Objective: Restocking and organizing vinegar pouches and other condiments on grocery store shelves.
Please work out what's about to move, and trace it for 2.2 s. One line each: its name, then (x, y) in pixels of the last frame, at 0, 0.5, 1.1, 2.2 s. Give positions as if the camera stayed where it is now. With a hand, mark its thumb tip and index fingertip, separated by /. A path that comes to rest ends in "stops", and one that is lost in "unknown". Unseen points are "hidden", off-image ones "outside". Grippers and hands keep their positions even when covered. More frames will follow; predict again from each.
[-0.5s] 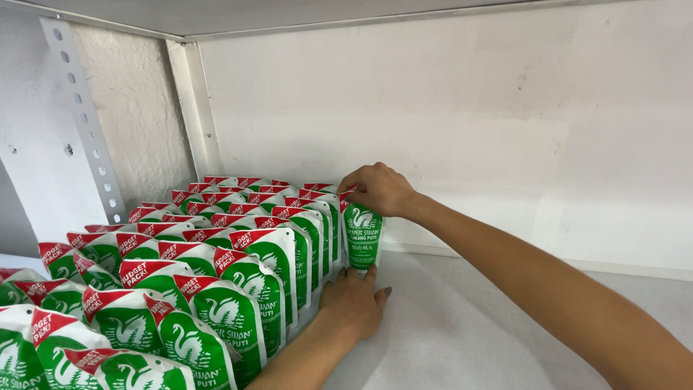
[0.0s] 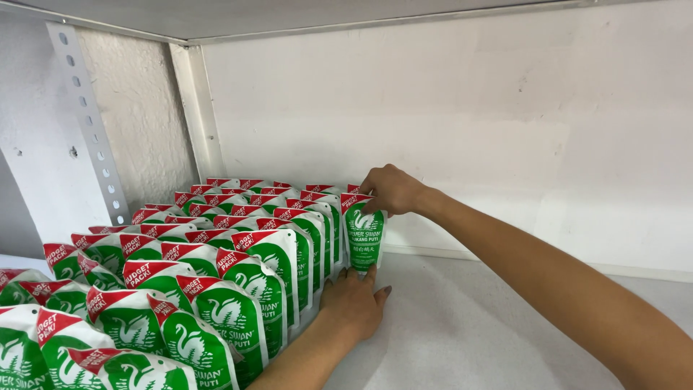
left hand: (385, 290)/(371, 266) (387, 290)/(370, 264) (382, 293)/(363, 279) outside
right hand: (365, 216)/(364, 202) (368, 225)/(361, 205) (374, 233)/(375, 192) outside

